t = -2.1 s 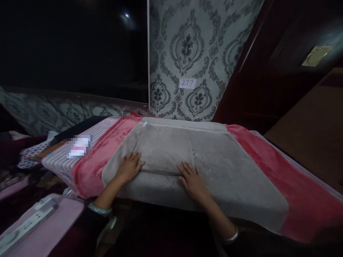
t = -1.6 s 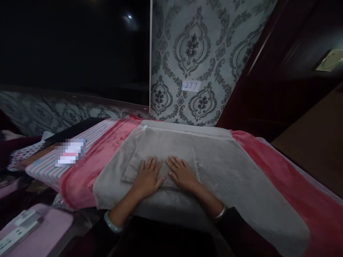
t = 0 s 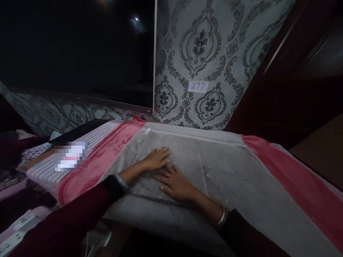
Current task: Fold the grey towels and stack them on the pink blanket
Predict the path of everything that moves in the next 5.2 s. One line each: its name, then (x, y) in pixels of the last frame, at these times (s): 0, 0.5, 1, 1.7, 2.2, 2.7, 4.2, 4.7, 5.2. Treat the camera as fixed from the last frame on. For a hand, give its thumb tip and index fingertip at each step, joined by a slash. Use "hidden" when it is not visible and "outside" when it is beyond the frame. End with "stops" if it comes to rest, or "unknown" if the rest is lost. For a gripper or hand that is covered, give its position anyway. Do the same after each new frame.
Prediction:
left hand: (168, 162)/(172, 153) (154, 140)/(152, 135) (169, 148)/(170, 141) (151, 150)/(151, 143) (165, 174)/(166, 161) (145, 179)/(147, 165) (152, 188)/(159, 186) (163, 182)/(165, 166) (152, 184)/(151, 167)
right hand: (159, 190)/(152, 177) (160, 189)/(152, 176) (175, 149)/(175, 141) (185, 161)/(183, 152) (170, 173)/(168, 161) (183, 199)/(179, 181) (193, 197)/(182, 188) (177, 183)/(174, 170) (172, 193)/(169, 177)

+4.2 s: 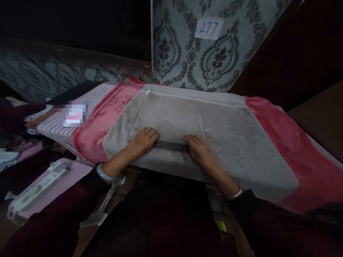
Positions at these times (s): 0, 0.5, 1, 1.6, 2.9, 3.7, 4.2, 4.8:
left hand: (154, 139)/(160, 138) (163, 133)/(165, 122) (153, 137)/(151, 124) (160, 122)/(160, 113) (171, 107)/(169, 101) (147, 112)/(144, 105) (158, 137)/(160, 125) (149, 142)/(149, 130)
right hand: (190, 144)/(180, 139) (177, 133)/(174, 124) (171, 143)/(169, 132) (166, 128)/(163, 119) (176, 108)/(176, 102) (176, 120)/(177, 111) (172, 138)/(170, 128) (174, 149)/(173, 136)

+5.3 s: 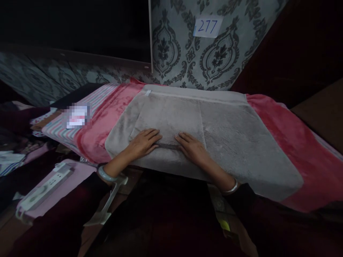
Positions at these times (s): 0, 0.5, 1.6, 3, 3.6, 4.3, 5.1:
folded grey towel: (170, 120) (171, 120) (168, 121) (168, 121) (168, 121) (165, 117) (162, 118)
left hand: (158, 144)/(161, 137) (153, 138)/(158, 137) (164, 140)/(166, 127) (139, 125)/(136, 118) (138, 126)/(136, 119) (133, 123)/(132, 118) (158, 129)/(150, 129)
right hand: (180, 146)/(173, 137) (186, 145)/(175, 138) (167, 142)/(166, 129) (174, 143)/(165, 134) (173, 143)/(166, 132) (177, 135)/(169, 130) (166, 141)/(159, 135)

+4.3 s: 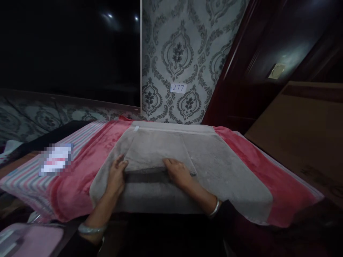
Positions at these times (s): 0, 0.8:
left hand: (129, 161)/(126, 155) (154, 164)/(145, 165)
right hand: (170, 168)/(162, 163) (161, 175)/(153, 170)

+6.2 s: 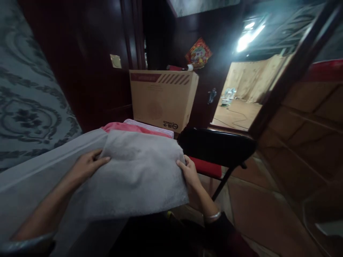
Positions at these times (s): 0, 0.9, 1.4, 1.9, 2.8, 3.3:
folded grey towel: (137, 175) (223, 140) (221, 145) (219, 143) (218, 142) (225, 145)
left hand: (112, 156)/(111, 151) (224, 117)/(226, 112) (222, 131)/(222, 123) (217, 131)/(215, 125) (212, 136)/(209, 128) (172, 154)/(177, 141)
right hand: (177, 161)/(178, 159) (219, 158)/(221, 153) (221, 154)/(223, 150) (231, 165)/(232, 163) (223, 133)/(226, 128) (222, 135)/(224, 127)

